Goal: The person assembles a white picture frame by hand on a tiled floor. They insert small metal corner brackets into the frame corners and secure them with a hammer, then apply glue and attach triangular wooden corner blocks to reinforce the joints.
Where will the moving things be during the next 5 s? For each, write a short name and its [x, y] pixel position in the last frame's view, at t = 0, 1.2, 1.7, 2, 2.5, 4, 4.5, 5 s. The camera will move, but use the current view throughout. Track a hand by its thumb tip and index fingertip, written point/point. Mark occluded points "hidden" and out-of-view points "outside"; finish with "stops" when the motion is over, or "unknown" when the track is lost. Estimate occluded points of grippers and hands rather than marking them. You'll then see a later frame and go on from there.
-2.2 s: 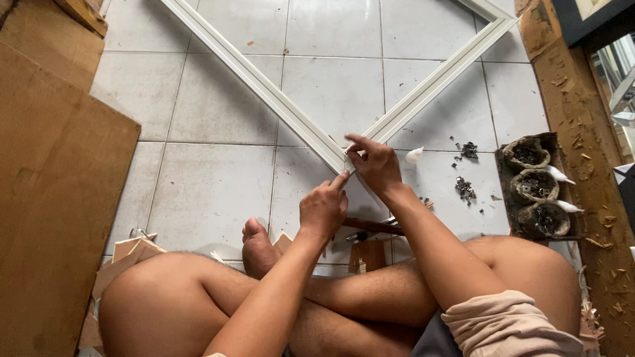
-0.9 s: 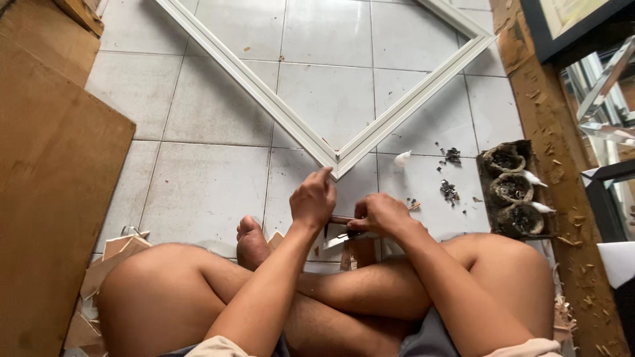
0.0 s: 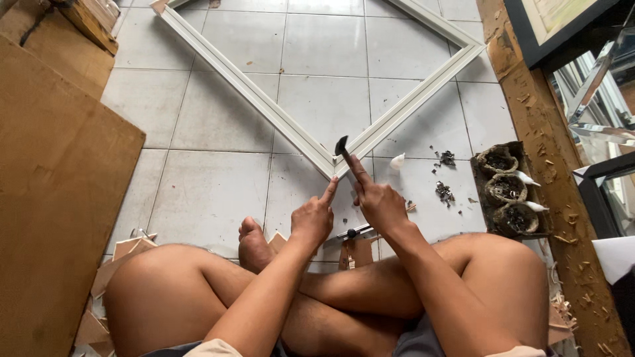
wooden-handled hammer: [357, 173] [353, 169] [354, 181] [350, 212] [354, 218] stops
left hand: [329, 211]/[336, 177] [332, 211]/[335, 177] [326, 205]/[328, 181] [284, 228]/[282, 225] [326, 161]/[323, 158] [335, 176]/[330, 163] [325, 170]/[328, 163] [330, 172]/[329, 164]
right hand: [357, 187]/[351, 156] [347, 182]/[345, 145] [351, 197]/[349, 174] [351, 219]/[355, 213] [344, 173]/[346, 162] [347, 164]/[350, 159] stops

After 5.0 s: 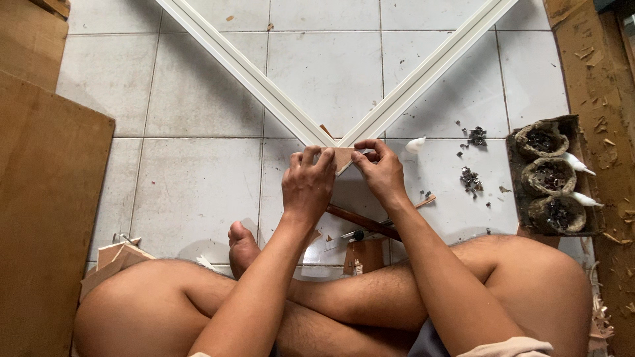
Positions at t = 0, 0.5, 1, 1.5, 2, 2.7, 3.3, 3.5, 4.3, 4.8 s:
small white glue bottle: [415, 145] [415, 145] [396, 140] [364, 179] [364, 177] [364, 176] [363, 174] [365, 171] [374, 163] [379, 158]
right hand: [354, 154]/[358, 147] [446, 159]/[459, 154] [377, 150]/[388, 145] [359, 187]/[362, 175] [359, 182]/[360, 171] [359, 182]/[361, 170] [359, 180]/[361, 173] [358, 179]/[359, 170] [368, 169]/[365, 162] [372, 166]/[370, 158]

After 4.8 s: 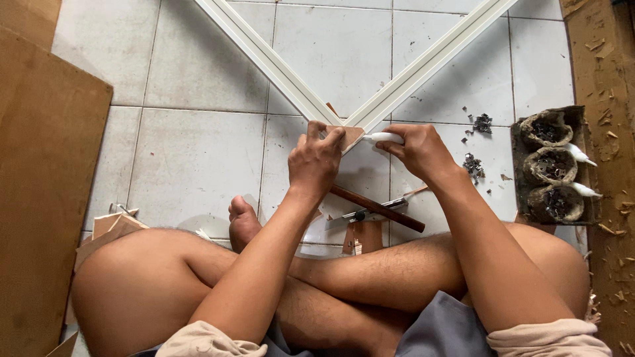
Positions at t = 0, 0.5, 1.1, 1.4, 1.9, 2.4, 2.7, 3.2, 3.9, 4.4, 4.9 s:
small white glue bottle: [386, 138] [392, 134] [397, 123] [387, 130] [387, 132] [386, 116] [368, 119] [366, 121] [387, 110] [353, 147] [325, 144]
left hand: [336, 146]/[339, 137] [336, 145]/[340, 136] [336, 144]/[341, 135] [336, 146]/[343, 137] [335, 145]/[342, 137] [337, 147]/[343, 136] [340, 149]/[342, 136] [340, 149]/[342, 136] [335, 138]/[340, 133] [308, 130]/[309, 123] [305, 132]/[305, 122]
right hand: [379, 145]/[377, 137] [383, 142]/[384, 132] [394, 129]/[393, 115] [389, 133]/[384, 121] [389, 134]/[383, 124] [387, 119]/[382, 107] [378, 118]/[367, 108] [376, 121]/[364, 113] [388, 114]/[386, 101] [346, 151]/[358, 148] [318, 149]/[332, 152]

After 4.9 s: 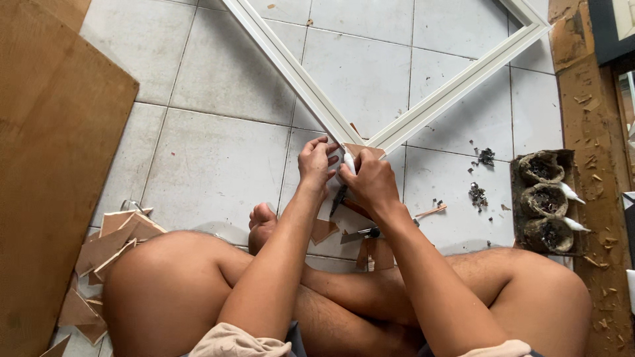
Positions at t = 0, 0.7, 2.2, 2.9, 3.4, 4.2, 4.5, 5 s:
small white glue bottle: [349, 162] [349, 159] [357, 168] [365, 173] [372, 179] [466, 164] [453, 160] [446, 159]
left hand: [329, 148]/[328, 139] [327, 147]/[322, 140] [328, 155]/[325, 124] [329, 153]/[326, 124] [328, 153]/[325, 123] [374, 192]/[364, 158] [322, 138]/[332, 154] [384, 191]/[357, 162]
right hand: [343, 166]/[356, 170] [344, 157]/[354, 163] [354, 167]/[362, 172] [360, 175]/[370, 182] [364, 179]/[374, 188] [470, 157]/[463, 166] [456, 153]/[449, 163] [449, 152]/[442, 162]

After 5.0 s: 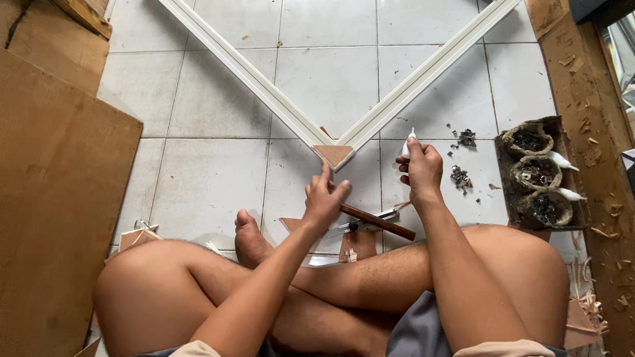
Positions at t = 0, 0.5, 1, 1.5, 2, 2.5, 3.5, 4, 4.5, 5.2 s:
small white glue bottle: [409, 146] [407, 152] [396, 145] [365, 121] [350, 137] [351, 137] [342, 140] [377, 127] [402, 154] [402, 154]
left hand: [349, 185]/[325, 162] [361, 171]/[314, 125] [333, 174]/[327, 141] [361, 188]/[360, 161] [343, 177]/[342, 154] [344, 178]/[343, 155] [344, 180]/[342, 155] [339, 171]/[339, 155] [316, 168]/[317, 173] [305, 168]/[313, 163]
right hand: [410, 139]/[408, 150] [406, 145]/[405, 155] [397, 139]/[396, 150] [363, 127]/[362, 112] [360, 136]/[350, 130] [360, 134]/[351, 130] [351, 136]/[340, 131] [372, 134]/[376, 122] [416, 168]/[430, 147] [365, 165]/[360, 170]

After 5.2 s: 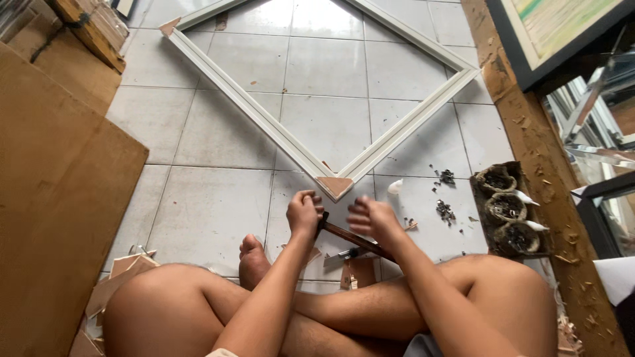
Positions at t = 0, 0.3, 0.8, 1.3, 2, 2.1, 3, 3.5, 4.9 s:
white picture frame: [410, 126] [408, 122] [397, 111] [384, 116] [229, 106] [229, 122] [248, 137] [240, 133] [240, 133]
triangular wooden corner block: [335, 185] [335, 185] [274, 177] [220, 121] [106, 33] [116, 54] [173, 69] [161, 73] [161, 73]
small white glue bottle: [395, 187] [395, 187] [395, 187] [395, 187] [395, 187] [395, 187] [395, 187] [395, 187] [341, 188]
L-shaped brown wooden block: hidden hidden [333, 178] [333, 178] [314, 197] [324, 205] [309, 228] hidden hidden
left hand: [308, 197]/[314, 193] [302, 183]/[315, 192] [270, 174]/[276, 181] [177, 128]/[212, 135] [224, 116]/[225, 111] [222, 130]/[223, 124] [306, 217]/[303, 213] [326, 227]/[322, 216] [329, 217]/[321, 185]
right hand: [364, 195]/[357, 201] [353, 178]/[347, 184] [383, 107]/[377, 107] [380, 106]/[393, 112] [330, 221]/[310, 194] [356, 201]/[343, 196] [344, 174]/[344, 191] [413, 192]/[427, 173] [334, 188]/[345, 189]

